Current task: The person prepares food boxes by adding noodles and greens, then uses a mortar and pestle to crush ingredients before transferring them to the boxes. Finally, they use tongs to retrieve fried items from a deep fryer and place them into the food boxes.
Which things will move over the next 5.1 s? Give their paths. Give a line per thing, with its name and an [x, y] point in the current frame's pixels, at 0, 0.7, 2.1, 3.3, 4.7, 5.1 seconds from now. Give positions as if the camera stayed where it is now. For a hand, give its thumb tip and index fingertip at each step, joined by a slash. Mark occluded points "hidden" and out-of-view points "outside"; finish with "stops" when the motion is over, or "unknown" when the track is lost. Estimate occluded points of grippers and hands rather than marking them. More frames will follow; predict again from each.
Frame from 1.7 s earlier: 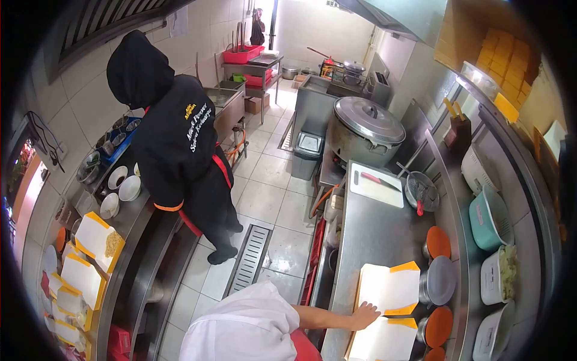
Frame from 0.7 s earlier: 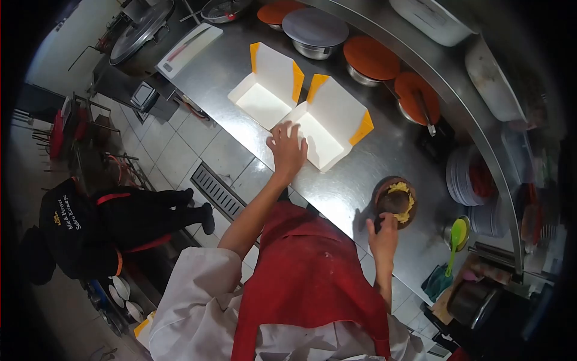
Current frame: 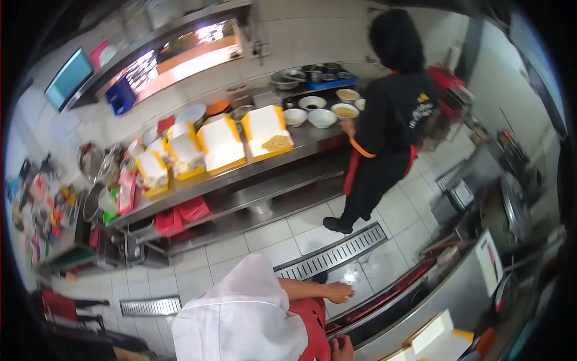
left hand: [344, 301]/[348, 297] [254, 287]/[252, 289] [273, 299]/[281, 303] [300, 320]/[306, 321] [172, 199]/[172, 202] [129, 196]/[127, 200]
right hand: [335, 339]/[337, 336] [331, 119]/[329, 108] [366, 111]/[354, 95] [440, 157]/[434, 141] [278, 223]/[280, 223] [246, 196]/[248, 197]

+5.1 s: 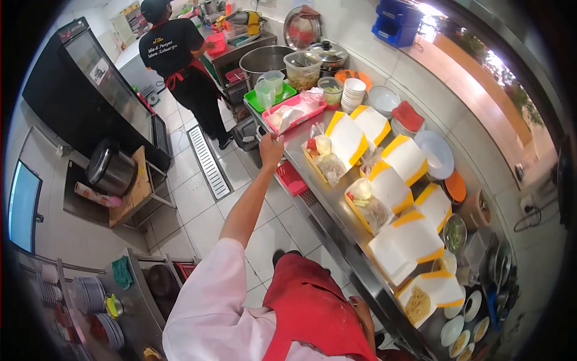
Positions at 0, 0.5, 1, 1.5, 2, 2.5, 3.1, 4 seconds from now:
clear plastic sheet: [287, 117] [281, 114] [290, 116] [283, 111] [279, 98] [292, 108] [385, 269] [420, 304]
left hand: [283, 139]/[277, 137] [286, 119]/[281, 121] [289, 124]/[286, 120] [275, 105]/[274, 107] [270, 89]/[271, 94] [288, 99]/[289, 107] [381, 235]/[380, 238] [407, 297]/[418, 297]
right hand: [348, 301]/[350, 297] [304, 171]/[304, 169] [289, 115]/[293, 119] [291, 111]/[294, 114] [284, 118]/[283, 114] [283, 116]/[290, 109] [399, 296]/[399, 295] [434, 312]/[435, 315]

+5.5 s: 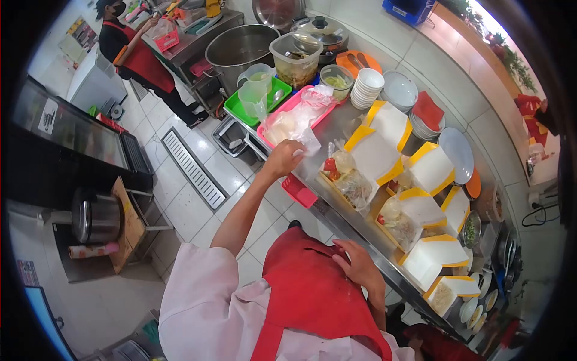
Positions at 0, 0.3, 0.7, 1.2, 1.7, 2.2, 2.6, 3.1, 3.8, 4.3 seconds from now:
clear plastic sheet: hidden hidden hidden hidden hidden hidden hidden [293, 134] [282, 111] [358, 241]
small white packet: hidden hidden hidden [270, 109] [434, 281] [428, 273] [440, 274] hidden hidden hidden
small white packet: hidden hidden hidden [268, 109] [430, 283] [451, 294] hidden hidden hidden hidden
left hand: [299, 154]/[301, 147] [265, 131]/[265, 123] [262, 129]/[261, 126] [276, 107]/[275, 101] [427, 278]/[434, 278] [417, 288]/[425, 283] [394, 251]/[398, 244] [301, 146]/[288, 134] [260, 83]/[262, 85] [385, 228]/[386, 230]
right hand: [336, 258]/[337, 244] [339, 249]/[342, 235] [336, 246]/[338, 233] [346, 243]/[349, 229] [425, 285]/[428, 282] [452, 296]/[453, 293] [455, 287]/[460, 282] [382, 231]/[379, 226] [295, 137]/[294, 128] [373, 249]/[373, 229]

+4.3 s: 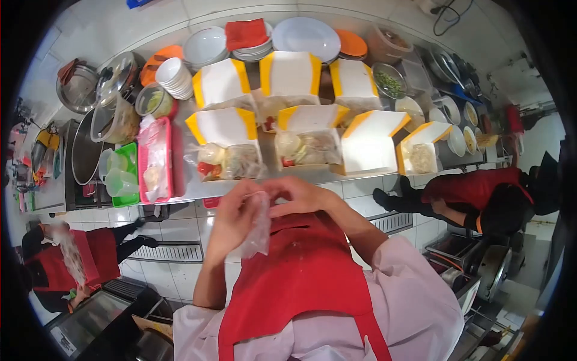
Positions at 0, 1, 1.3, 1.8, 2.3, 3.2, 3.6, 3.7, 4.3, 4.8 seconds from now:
clear plastic sheet: [258, 221] [373, 163] [370, 157] [365, 154] [363, 155] [370, 154] stops
left hand: [259, 197]/[261, 197] [361, 156]/[356, 150] [373, 159]/[370, 151] [381, 164]/[368, 160] [378, 181]/[370, 177] [343, 273]/[335, 279] [289, 338]/[288, 336] [280, 346]/[280, 343] [231, 334]/[236, 332] [176, 326]/[180, 326]
right hand: [273, 218]/[258, 201] [403, 154]/[404, 155] [396, 149]/[395, 144] [394, 142]/[392, 138] [360, 158]/[352, 154] [366, 277]/[355, 271] outside outside [137, 155]/[145, 149] [155, 159]/[162, 154]

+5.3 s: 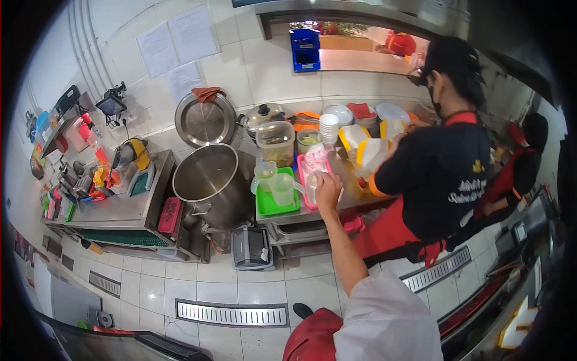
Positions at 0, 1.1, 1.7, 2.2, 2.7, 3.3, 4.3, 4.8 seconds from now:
round pale yellow condiment pack: [315, 185] [485, 204] [436, 173] [429, 171] [429, 171] [431, 170] [424, 174] [424, 174]
round pale yellow condiment pack: [315, 185] [476, 205] [456, 170] stops
left hand: [284, 350]/[284, 353] [392, 309]/[387, 311] [422, 270]/[419, 273] [436, 257]/[432, 259] [456, 200]/[453, 201] [452, 167]/[452, 166] [436, 183]/[434, 180] [462, 189]/[461, 189]
right hand: [320, 176]/[321, 176] [492, 199]/[490, 201] [442, 159]/[439, 162] [467, 175]/[464, 177] [481, 205]/[479, 207] [477, 206]/[474, 207] [473, 214]/[470, 217] [474, 220]/[472, 224]

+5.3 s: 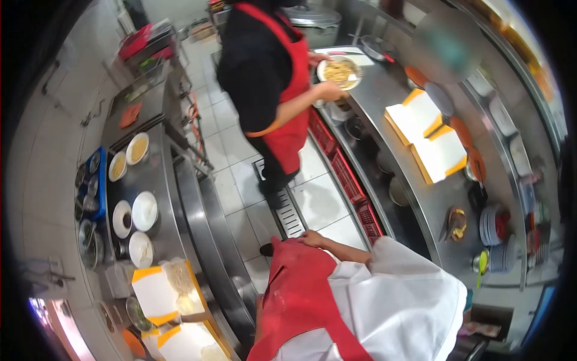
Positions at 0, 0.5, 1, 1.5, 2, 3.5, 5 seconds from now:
left hand: [267, 294]/[267, 296] [258, 288]/[259, 289] [256, 289]/[260, 291] [234, 272]/[243, 272] [213, 266]/[220, 272] [283, 272]/[289, 272] [437, 300]/[443, 307]
right hand: [297, 242]/[300, 242] [277, 243]/[284, 243] [196, 228]/[205, 224] [164, 196]/[174, 194] [186, 220]/[200, 213] [227, 266]/[223, 257] outside

